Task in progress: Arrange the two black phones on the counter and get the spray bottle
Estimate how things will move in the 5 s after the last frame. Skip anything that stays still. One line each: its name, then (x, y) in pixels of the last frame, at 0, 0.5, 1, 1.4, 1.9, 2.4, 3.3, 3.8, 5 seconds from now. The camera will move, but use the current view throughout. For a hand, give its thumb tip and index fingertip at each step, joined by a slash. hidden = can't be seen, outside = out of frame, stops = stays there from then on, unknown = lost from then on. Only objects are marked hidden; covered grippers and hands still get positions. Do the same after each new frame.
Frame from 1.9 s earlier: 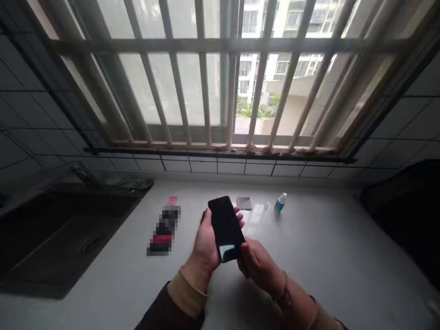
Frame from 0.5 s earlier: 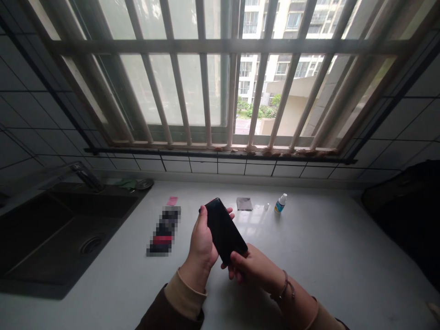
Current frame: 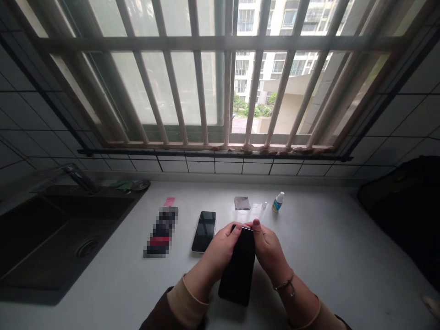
black phone: (238, 266) (235, 267) (228, 243) (245, 235) (245, 238) (246, 240) (244, 236) stops
black phone with clear case: (203, 232) (203, 232) (203, 232) (206, 223) (205, 226) (222, 225) (246, 243) (241, 261) (227, 227)
left hand: (243, 225)/(251, 228) (239, 223)/(247, 226) (222, 213)/(227, 213) (216, 224)/(206, 213) (213, 231)/(204, 220) (228, 228)/(219, 216) (253, 244)/(245, 230) (235, 218)/(244, 229) (208, 216)/(217, 213)
right hand: (255, 221)/(242, 230) (254, 219)/(241, 229) (243, 226)/(240, 239) (256, 220)/(256, 235) (255, 224)/(254, 235) (252, 230)/(256, 232) (261, 216)/(250, 226) (248, 221)/(235, 234) (249, 222)/(246, 249)

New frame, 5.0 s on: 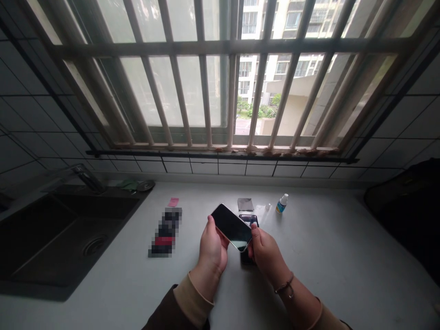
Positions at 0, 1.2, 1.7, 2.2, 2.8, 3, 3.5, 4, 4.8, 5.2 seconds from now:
black phone with clear case: (232, 227) (230, 220) (225, 230) (223, 235) stops
left hand: (212, 217)/(221, 214) (210, 215)/(217, 211) (215, 212)/(220, 214) (232, 223)/(217, 212) (225, 232)/(209, 214) (227, 234)/(211, 216) (228, 232)/(214, 216) (229, 231)/(214, 218) (230, 229)/(214, 216) (229, 224)/(215, 214)
right hand: (253, 223)/(250, 250) (236, 234)/(237, 252) (244, 232)/(234, 230) (236, 242)/(228, 236) (245, 235)/(244, 238) (245, 236)/(244, 240) (244, 236)/(244, 241) (245, 235)/(245, 239) (242, 244)/(245, 231) (263, 216)/(267, 206)

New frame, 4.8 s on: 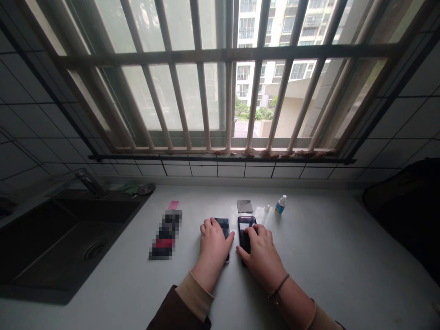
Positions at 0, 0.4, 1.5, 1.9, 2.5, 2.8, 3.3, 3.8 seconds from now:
small spray bottle: (280, 205) (280, 205) (230, 217) (232, 220) (230, 223) (229, 224) (215, 202) (217, 198)
small clear bottle cap: (266, 209) hidden hidden (264, 206) (233, 215) (231, 216) (217, 193) (217, 191)
left hand: (229, 231)/(213, 218) (228, 226)/(215, 216) (231, 223)/(231, 215) (233, 225)/(233, 217) (235, 224)/(234, 218) (234, 224)/(233, 219) (222, 206)/(218, 202) (223, 205)/(220, 202)
right hand: (241, 246)/(244, 232) (261, 217)/(266, 208) (241, 205)/(238, 204) (265, 207)/(262, 204) (234, 215)/(234, 211) (230, 216)/(230, 213) (263, 211)/(260, 207) (260, 212)/(256, 211)

